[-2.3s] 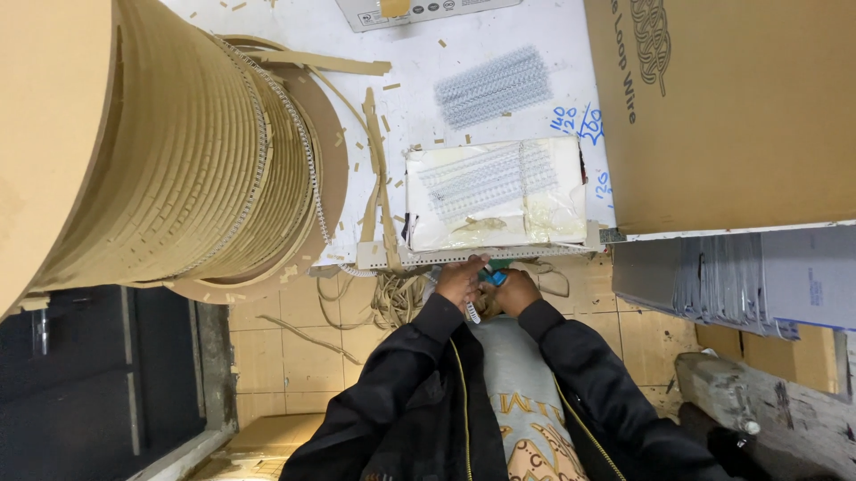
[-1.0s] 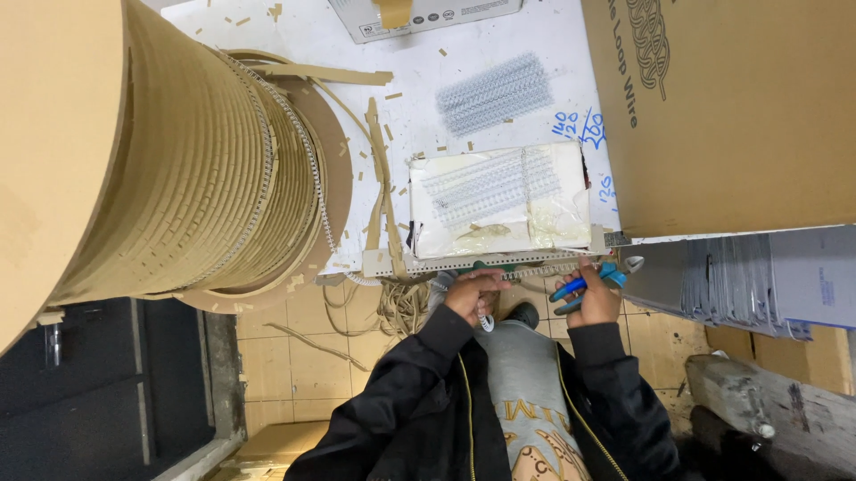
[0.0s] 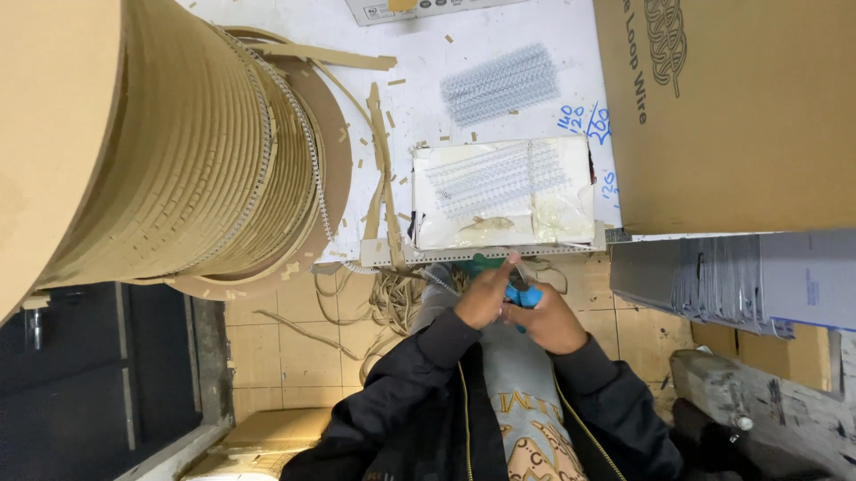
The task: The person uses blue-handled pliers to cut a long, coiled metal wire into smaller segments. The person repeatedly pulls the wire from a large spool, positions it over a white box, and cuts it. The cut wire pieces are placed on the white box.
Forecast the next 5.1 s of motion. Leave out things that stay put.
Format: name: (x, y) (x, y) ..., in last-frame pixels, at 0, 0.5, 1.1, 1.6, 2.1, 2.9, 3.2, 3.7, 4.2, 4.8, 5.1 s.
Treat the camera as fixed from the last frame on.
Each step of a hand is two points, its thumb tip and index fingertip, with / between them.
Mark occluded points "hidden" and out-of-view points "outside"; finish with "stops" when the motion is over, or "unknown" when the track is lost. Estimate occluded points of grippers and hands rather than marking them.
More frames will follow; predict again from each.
blue-handled cutting pliers: (524, 291) (597, 264) (596, 276) (501, 278) (503, 282) (583, 276) (584, 275) (607, 289) (581, 236) (533, 278) (541, 288)
long strand of double-loop wire: (492, 307) (503, 270) (489, 258) (470, 309) (483, 307) (491, 303) (485, 310) (482, 286) (440, 258) (473, 284) (509, 306)
short white wire segment: hidden hidden hidden hidden hidden (542, 258) (542, 264) (554, 272) (511, 209) hidden hidden
left hand: (505, 257)/(519, 270) (494, 286)/(488, 291) (476, 260)/(478, 275) (480, 262)/(486, 266) (496, 259)/(496, 270) (496, 259)/(493, 264) (501, 269)/(501, 270) (508, 270)/(515, 261) (457, 234)/(456, 215) (468, 243)/(506, 238) (516, 257)/(528, 265)
right hand: (500, 299)/(502, 295) (571, 251)/(578, 253) (578, 259)/(572, 274) (496, 289)/(505, 270) (493, 292)/(505, 300) (578, 256)/(561, 257) (577, 254)/(567, 253) (598, 268)/(588, 266) (560, 223)/(555, 212) (494, 284)/(497, 274) (514, 293)/(518, 291)

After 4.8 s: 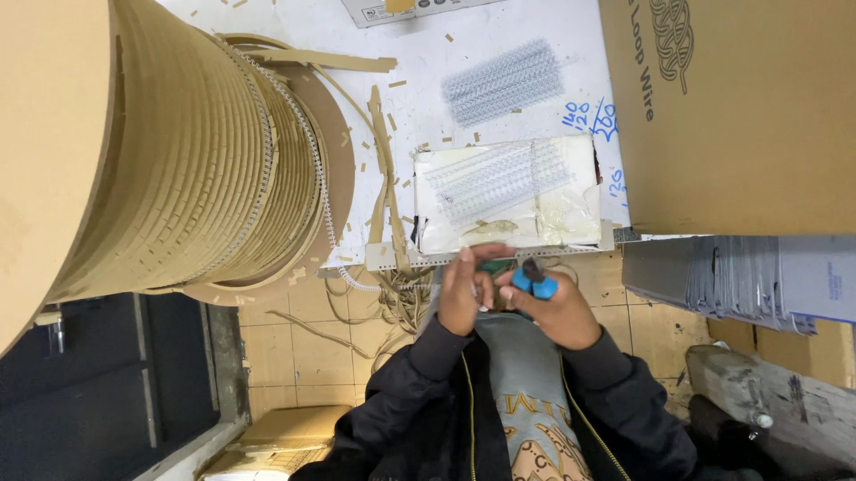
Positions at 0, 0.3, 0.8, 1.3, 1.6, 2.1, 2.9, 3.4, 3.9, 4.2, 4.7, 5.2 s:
blue-handled cutting pliers: (535, 281) (545, 290) (599, 270) (609, 271) (562, 283) (509, 282) (526, 291) (598, 269) (600, 250) (577, 230) (558, 288) (601, 270)
long strand of double-loop wire: (475, 289) (513, 308) (504, 276) (493, 263) (482, 262) (474, 310) (484, 314) (491, 313) (466, 300) (462, 304) (513, 302) (501, 277)
short white wire segment: hidden hidden hidden hidden hidden hidden (549, 255) (547, 256) (521, 232) hidden hidden hidden
left hand: (468, 247)/(507, 241) (518, 259)/(532, 266) (488, 294)/(488, 299) (477, 264)/(480, 284) (479, 263)/(486, 283) (481, 270)/(487, 268) (497, 262)/(495, 270) (500, 262)/(502, 261) (474, 247)/(478, 239) (471, 243)/(474, 226) (529, 289)/(525, 286) (491, 292)/(487, 292)
right hand: (496, 288)/(499, 277) (518, 295)/(522, 293) (583, 251)/(585, 256) (591, 254)/(591, 259) (544, 280)/(544, 287) (509, 293)/(516, 273) (509, 296)/(519, 305) (584, 250)/(580, 260) (579, 240)/(563, 230) (555, 226)/(541, 212) (532, 282)/(538, 285) (578, 250)/(584, 256)

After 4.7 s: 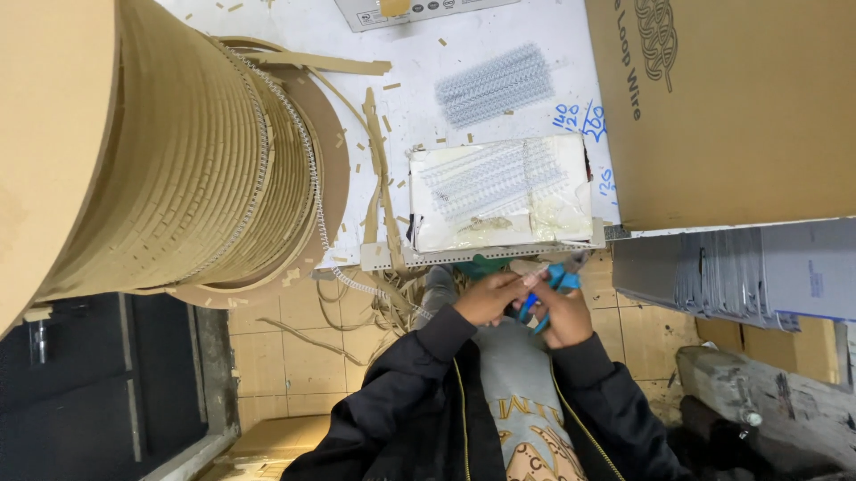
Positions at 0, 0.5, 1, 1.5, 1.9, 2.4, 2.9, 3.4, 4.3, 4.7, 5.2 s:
blue-handled cutting pliers: (554, 281) (594, 264) (594, 264) (538, 282) (505, 274) (508, 281) (600, 265) (608, 248) (559, 229) (569, 224) (534, 244)
long strand of double-loop wire: (508, 297) (496, 272) (491, 256) (478, 257) (474, 270) (483, 278) (486, 297) (447, 264) (457, 297) stops
short white wire segment: hidden hidden hidden hidden hidden hidden (546, 251) (522, 240) hidden hidden hidden
left hand: (524, 284)/(520, 281) (487, 287)/(483, 287) (476, 264)/(480, 274) (481, 258)/(486, 271) (482, 260)/(491, 279) (497, 260)/(496, 274) (497, 259)/(501, 257) (467, 245)/(473, 239) (455, 243)/(459, 229) (453, 248)/(461, 229) (453, 248)/(468, 244)
right hand: (527, 276)/(533, 278) (572, 244)/(578, 251) (571, 245)/(579, 250) (527, 291)/(527, 287) (503, 284)/(507, 266) (492, 290)/(510, 296) (586, 246)/(581, 255) (580, 234)/(576, 230) (535, 223)/(525, 203) (548, 214)/(545, 194) (504, 252)/(501, 238)

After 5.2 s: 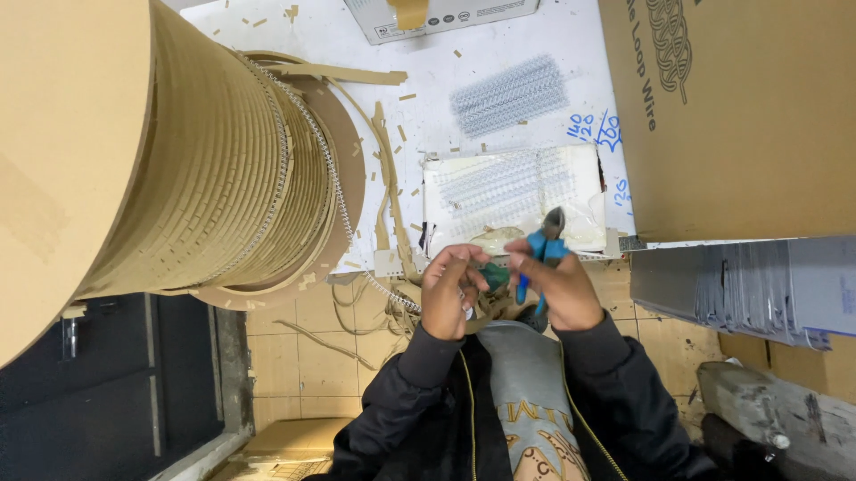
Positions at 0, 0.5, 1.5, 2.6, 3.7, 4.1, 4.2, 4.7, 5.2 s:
blue-handled cutting pliers: (543, 251) (547, 308) (568, 274) (564, 242) (558, 235) (560, 234) (557, 233) (555, 243) (554, 244)
long strand of double-loop wire: (467, 307) (520, 310) (499, 275) (498, 248) (493, 247) (494, 248) (492, 247) (491, 253) (486, 254)
bunch of white wire segments: (506, 188) (506, 188) (511, 81) (507, 94) stops
short white wire segment: hidden hidden hidden (484, 141) (452, 155) (419, 84) (405, 91) (374, 156) (365, 158)
left hand: (462, 254)/(477, 250) (529, 252)/(540, 223) (485, 82)/(481, 76) (470, 114)/(458, 105) (450, 164)/(449, 159) (417, 98)/(425, 91) (413, 95)/(430, 76) (392, 148)/(369, 148) (375, 150)/(371, 151)
right hand: (513, 258)/(510, 245) (512, 318)/(513, 309) (533, 274)/(528, 272) (536, 235)/(534, 234) (535, 226)/(529, 228) stops

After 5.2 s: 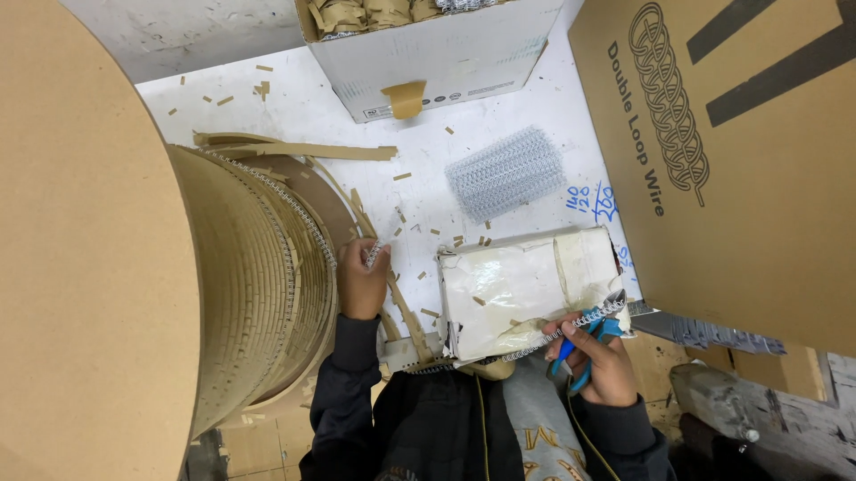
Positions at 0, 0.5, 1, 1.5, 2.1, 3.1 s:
short white wire segment: (373, 254) (365, 238) (392, 215) (402, 192) (427, 178) hidden
left hand: (384, 246)/(378, 244) (380, 247)/(358, 225) (393, 212)/(395, 234) (418, 216)/(394, 223) (424, 188)/(425, 181) (522, 205)/(510, 147)

